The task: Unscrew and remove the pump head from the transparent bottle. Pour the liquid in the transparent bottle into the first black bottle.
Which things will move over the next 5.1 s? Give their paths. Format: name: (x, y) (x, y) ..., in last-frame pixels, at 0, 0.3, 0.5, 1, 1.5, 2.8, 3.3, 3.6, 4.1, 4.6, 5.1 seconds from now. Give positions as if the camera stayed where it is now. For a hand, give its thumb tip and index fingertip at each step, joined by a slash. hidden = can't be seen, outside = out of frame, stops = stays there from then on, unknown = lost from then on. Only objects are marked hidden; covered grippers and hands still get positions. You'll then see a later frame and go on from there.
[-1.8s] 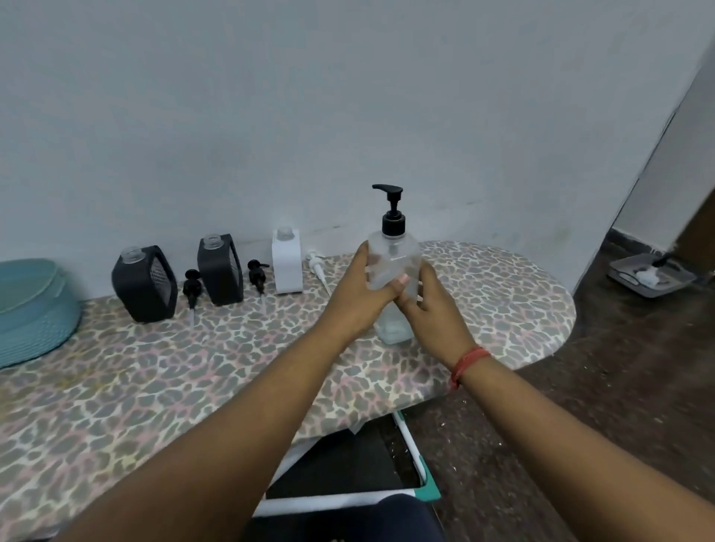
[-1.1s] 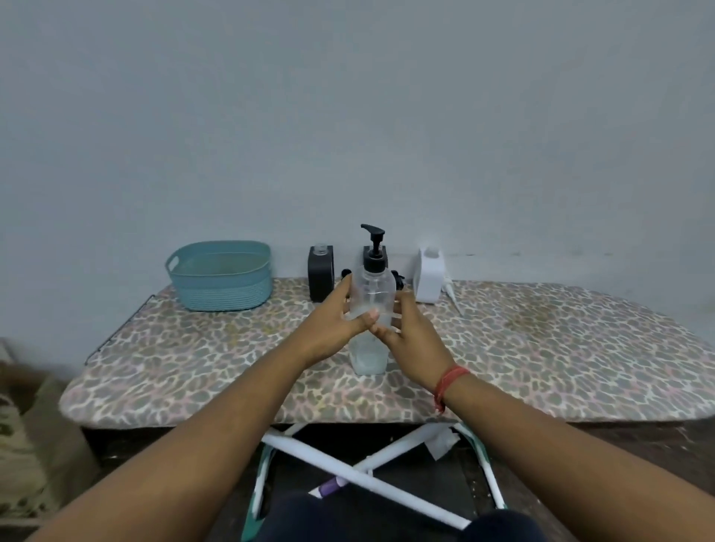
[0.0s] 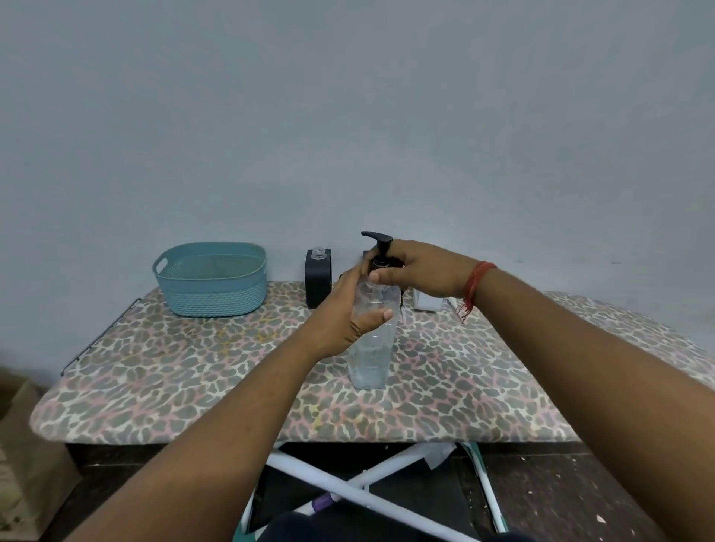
black pump head with long tube: (382, 259) (377, 261) (378, 262) (379, 263) (381, 262) (397, 222) (499, 131) (565, 140) (570, 245) (535, 329) (528, 334)
left hand: (395, 309)/(379, 254) (394, 307)/(374, 262) (394, 307)/(372, 261) (397, 307)/(374, 263) (395, 308)/(372, 259) (399, 310)/(371, 268) (396, 308)/(370, 266) (391, 273)/(355, 228) (534, 317)/(522, 258) (519, 362)/(501, 320) (517, 367)/(494, 325)
right hand: (369, 273)/(364, 274) (374, 271)/(363, 243) (376, 270)/(370, 241) (386, 267)/(384, 242) (382, 276)/(384, 246) (385, 231)/(385, 223) (484, 130)/(485, 123) (556, 128)/(542, 136) (553, 236)/(549, 248) (520, 329)/(534, 342) (520, 320)/(539, 319)

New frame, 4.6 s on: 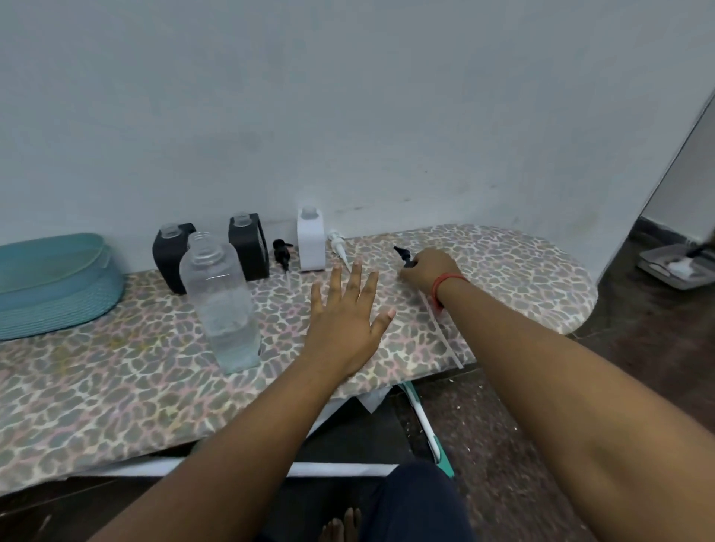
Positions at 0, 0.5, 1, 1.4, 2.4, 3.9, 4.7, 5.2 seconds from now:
transparent plastic bottle: (222, 305) (222, 305) (222, 305) (222, 305) (225, 294) (287, 290) (274, 285) (273, 281)
black square bottle: (172, 258) (172, 258) (172, 258) (173, 256) (176, 250) (202, 341) (213, 345) (215, 344)
left hand: (390, 307)/(372, 267) (388, 312)/(367, 273) (340, 311)/(314, 248) (176, 299)/(138, 229) (197, 256)/(153, 247) (228, 324)/(148, 292) (246, 325)/(176, 270) (247, 325)/(179, 273)
right hand: (403, 271)/(416, 280) (399, 261)/(421, 256) (343, 251)/(373, 232) (265, 272)/(295, 236) (187, 326)/(243, 277) (293, 327)/(298, 267) (297, 321)/(271, 261) (303, 314)/(268, 256)

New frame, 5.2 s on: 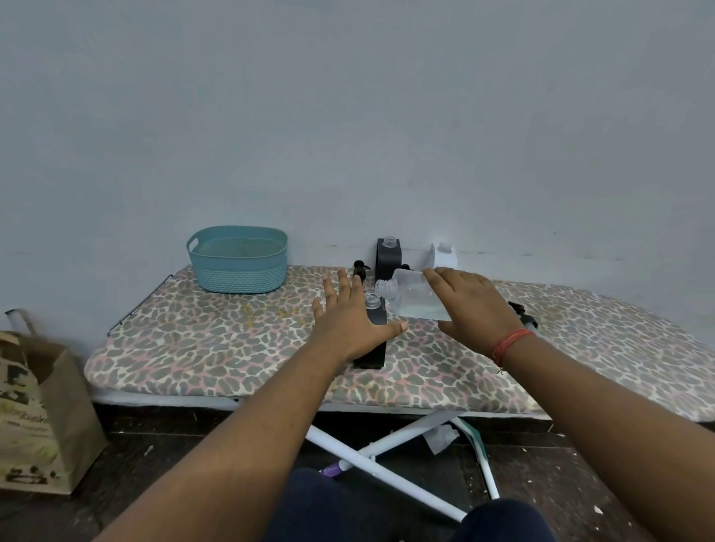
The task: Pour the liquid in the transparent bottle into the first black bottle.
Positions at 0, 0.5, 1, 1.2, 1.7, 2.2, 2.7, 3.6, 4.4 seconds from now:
right hand: (444, 328)/(429, 274) (449, 321)/(427, 268) (452, 318)/(428, 267) (454, 316)/(428, 266) (453, 314)/(427, 267) (453, 314)/(428, 266) (453, 314)/(428, 266) (452, 311)/(426, 263) (444, 319)/(423, 268)

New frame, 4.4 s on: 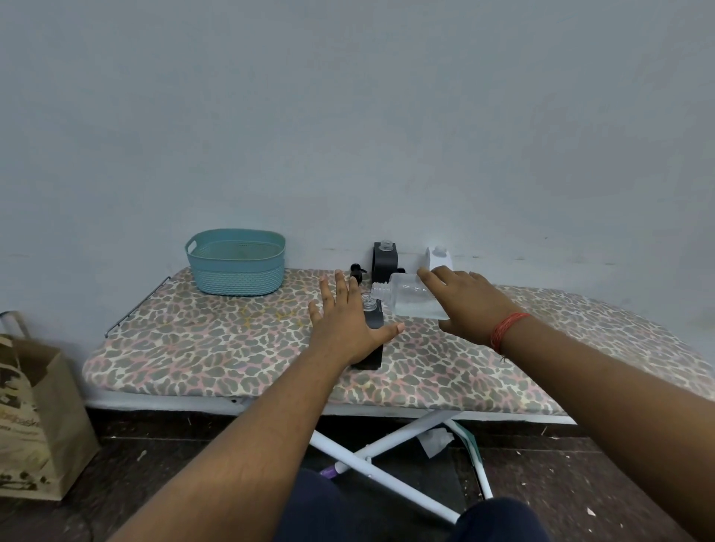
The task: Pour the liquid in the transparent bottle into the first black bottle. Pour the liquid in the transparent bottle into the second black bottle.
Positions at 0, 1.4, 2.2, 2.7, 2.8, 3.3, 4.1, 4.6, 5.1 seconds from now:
transparent plastic bottle: (425, 296) (487, 302) (485, 314) stops
black square bottle: (371, 334) (368, 332) (368, 332) (368, 332) (368, 332) (360, 325) (243, 312) stops
left hand: (402, 325)/(350, 275) (476, 346)/(454, 291) (469, 349)/(447, 287) (367, 305)/(332, 260) (356, 310)/(320, 278) (357, 310)/(359, 297) (236, 296)/(248, 292) (226, 284)/(204, 270) (339, 276)/(319, 248)
right hand: (439, 321)/(419, 270) (453, 319)/(501, 291) (496, 318)/(546, 289) (401, 305)/(423, 277) (386, 309)/(406, 286) (364, 311)/(365, 296) (238, 304)/(246, 283) (260, 301)/(283, 281) (355, 279)/(374, 265)

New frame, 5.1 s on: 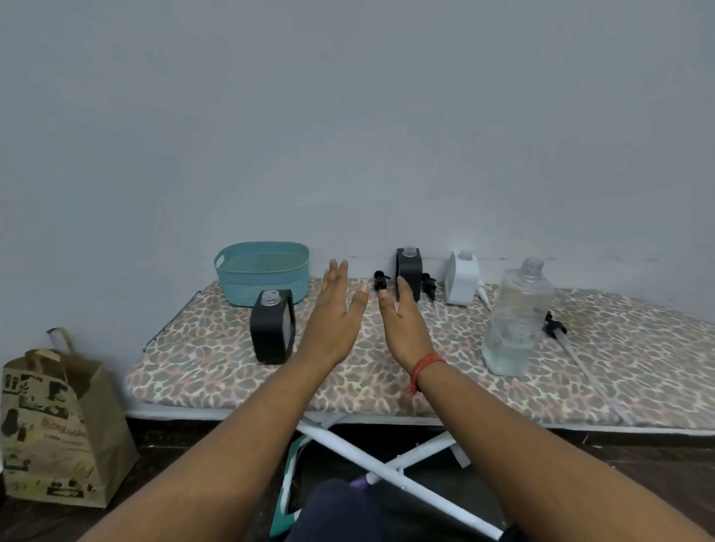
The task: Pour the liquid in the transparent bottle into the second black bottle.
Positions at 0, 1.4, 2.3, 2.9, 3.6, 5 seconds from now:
transparent plastic bottle: (517, 320) (517, 320) (517, 320) (517, 320) (515, 307) (461, 301)
black square bottle: (409, 273) (411, 279) (409, 327) stops
left hand: (365, 286)/(343, 258) (412, 270)/(406, 269) (407, 314)/(390, 302) (476, 323)/(446, 273) (515, 329)/(487, 281) (434, 319)/(382, 279)
right hand: (381, 288)/(399, 273) (413, 287)/(411, 273) (415, 336)/(422, 309) (510, 315)/(549, 307) (498, 322)/(525, 305) (475, 328)/(466, 280)

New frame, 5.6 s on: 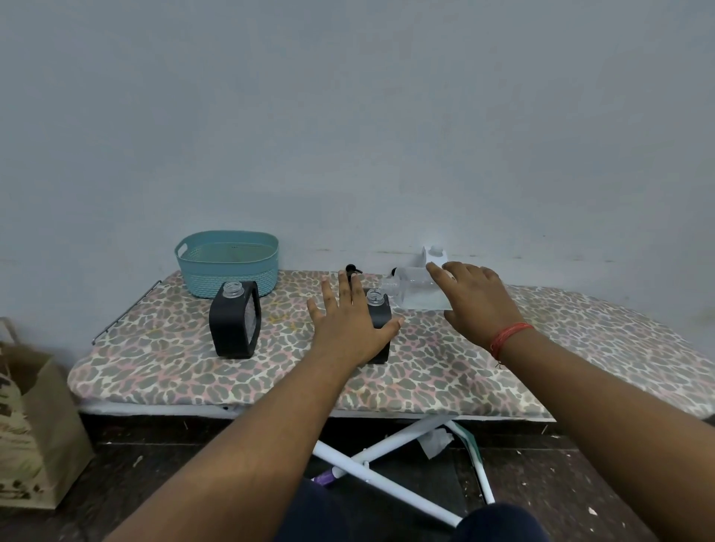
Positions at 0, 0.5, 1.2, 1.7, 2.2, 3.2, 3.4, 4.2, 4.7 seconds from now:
right hand: (450, 317)/(435, 269) (452, 313)/(434, 266) (454, 304)/(432, 261) (453, 301)/(432, 259) (453, 301)/(432, 258) (456, 299)/(432, 260) (458, 299)/(433, 259) stops

